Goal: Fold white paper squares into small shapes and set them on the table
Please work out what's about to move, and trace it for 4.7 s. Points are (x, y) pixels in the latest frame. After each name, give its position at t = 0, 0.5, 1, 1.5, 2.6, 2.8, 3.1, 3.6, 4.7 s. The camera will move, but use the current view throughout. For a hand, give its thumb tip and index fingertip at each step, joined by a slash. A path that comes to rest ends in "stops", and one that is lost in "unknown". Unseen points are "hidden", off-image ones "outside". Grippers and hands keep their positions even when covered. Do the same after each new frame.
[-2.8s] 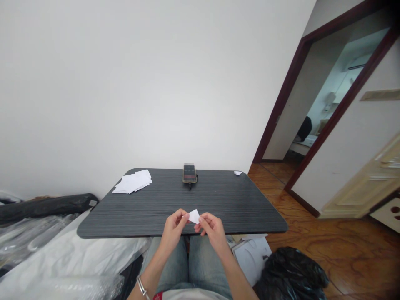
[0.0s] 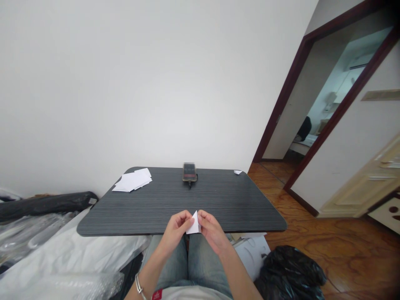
white folded paper triangle: (194, 223) (196, 223) (197, 223) (195, 226) (199, 224) (199, 224) (199, 223) (195, 214) (197, 218)
left hand: (195, 218)/(192, 226) (196, 219)/(191, 225) (199, 224)/(195, 230) (199, 226)/(191, 233) (197, 232)/(198, 224) (197, 230)/(197, 224) (195, 226)/(196, 224) (192, 223)/(193, 217) (193, 221)/(196, 219)

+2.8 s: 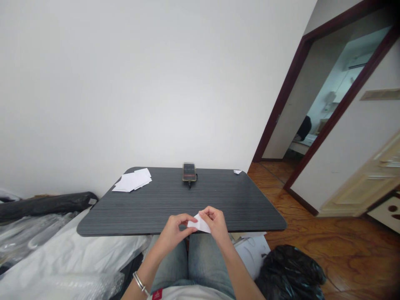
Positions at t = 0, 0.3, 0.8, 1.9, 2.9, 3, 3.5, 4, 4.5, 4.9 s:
white folded paper triangle: (199, 223) (199, 223) (195, 213) (198, 218) stops
left hand: (197, 229)/(198, 223) (195, 226)/(196, 223) (192, 223)/(193, 216) (193, 221)/(196, 218) (191, 216)/(190, 221) (190, 215)/(189, 220) (190, 217)/(189, 224) (195, 217)/(194, 222) (194, 215)/(187, 221) (193, 213)/(184, 217)
right hand: (199, 212)/(201, 218) (199, 213)/(199, 216) (201, 217)/(199, 214) (198, 222)/(195, 218) (199, 216)/(199, 220) (200, 215)/(199, 219) (203, 221)/(201, 227) (201, 218)/(202, 222) (203, 216)/(203, 222) (204, 214)/(206, 220)

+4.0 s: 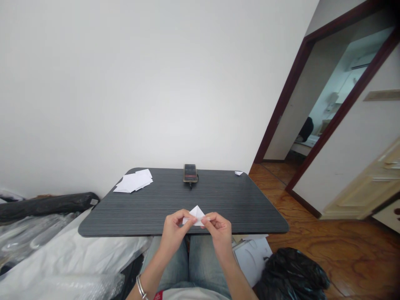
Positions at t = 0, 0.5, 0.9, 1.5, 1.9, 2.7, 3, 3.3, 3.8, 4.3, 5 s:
white folded paper triangle: (197, 216) (197, 218) (197, 218) (196, 218) (195, 216) (197, 217) (193, 218) (195, 217) (195, 217) (196, 222) (197, 225)
left hand: (196, 219)/(195, 224) (195, 216)/(188, 222) (194, 214)/(185, 218) (198, 219)/(193, 212) (196, 216)/(193, 210) (195, 217)/(195, 210) (194, 217)/(191, 212) (191, 215)/(192, 209) (192, 217)/(192, 220) (191, 221)/(194, 226) (191, 224)/(194, 229)
right hand: (203, 219)/(204, 223) (204, 217)/(204, 224) (206, 215)/(207, 222) (202, 217)/(203, 226) (202, 216)/(202, 223) (199, 217)/(197, 220) (198, 217)/(198, 221) (202, 215)/(200, 219) (200, 217)/(199, 218) (203, 220)/(203, 222) (202, 223)/(203, 214)

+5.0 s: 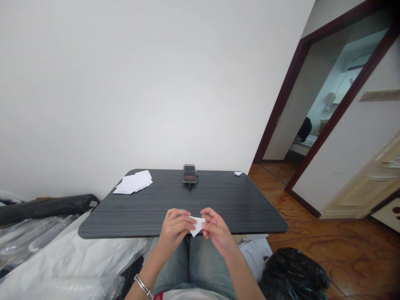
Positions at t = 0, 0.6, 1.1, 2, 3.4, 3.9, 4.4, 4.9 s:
left hand: (191, 224)/(194, 229) (188, 223)/(189, 225) (190, 224)/(187, 225) (189, 215)/(192, 211) (189, 223)/(189, 223) (197, 221)/(196, 223) stops
right hand: (201, 223)/(202, 214) (203, 224)/(203, 214) (201, 223)/(201, 215) (200, 217)/(201, 222) (206, 220)/(206, 222) (204, 223)/(201, 228) (202, 218)/(200, 221) (200, 220)/(199, 224)

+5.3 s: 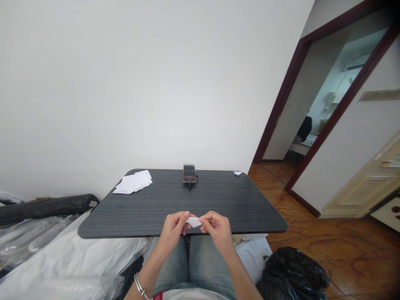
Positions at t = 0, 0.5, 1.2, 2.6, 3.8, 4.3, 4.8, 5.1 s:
left hand: (191, 214)/(196, 220) (191, 215)/(195, 217) (192, 218)/(193, 220) (194, 218)/(191, 224) (193, 226)/(195, 228) (194, 217)/(188, 224) stops
right hand: (201, 219)/(200, 223) (199, 219)/(198, 223) (198, 219)/(199, 223) (199, 220)/(200, 227) (200, 223)/(205, 233) (199, 219)/(201, 221) (201, 217)/(197, 227) (198, 221)/(196, 227)

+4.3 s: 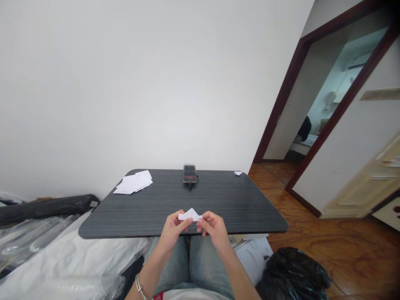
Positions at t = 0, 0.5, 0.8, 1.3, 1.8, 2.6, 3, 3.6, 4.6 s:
left hand: (194, 217)/(188, 224) (192, 219)/(190, 222) (194, 220)/(191, 224) (193, 220)/(190, 224) (193, 219)/(189, 216) (184, 213)/(183, 216) (183, 212)/(180, 208) (186, 214)/(182, 208) (189, 221)/(191, 214)
right hand: (199, 219)/(201, 221) (200, 217)/(197, 227) (198, 221)/(196, 227) (196, 222)/(197, 229) (196, 222)/(197, 228) (196, 219)/(197, 227) (196, 219)/(198, 225) (198, 217)/(200, 224) (200, 215)/(200, 223)

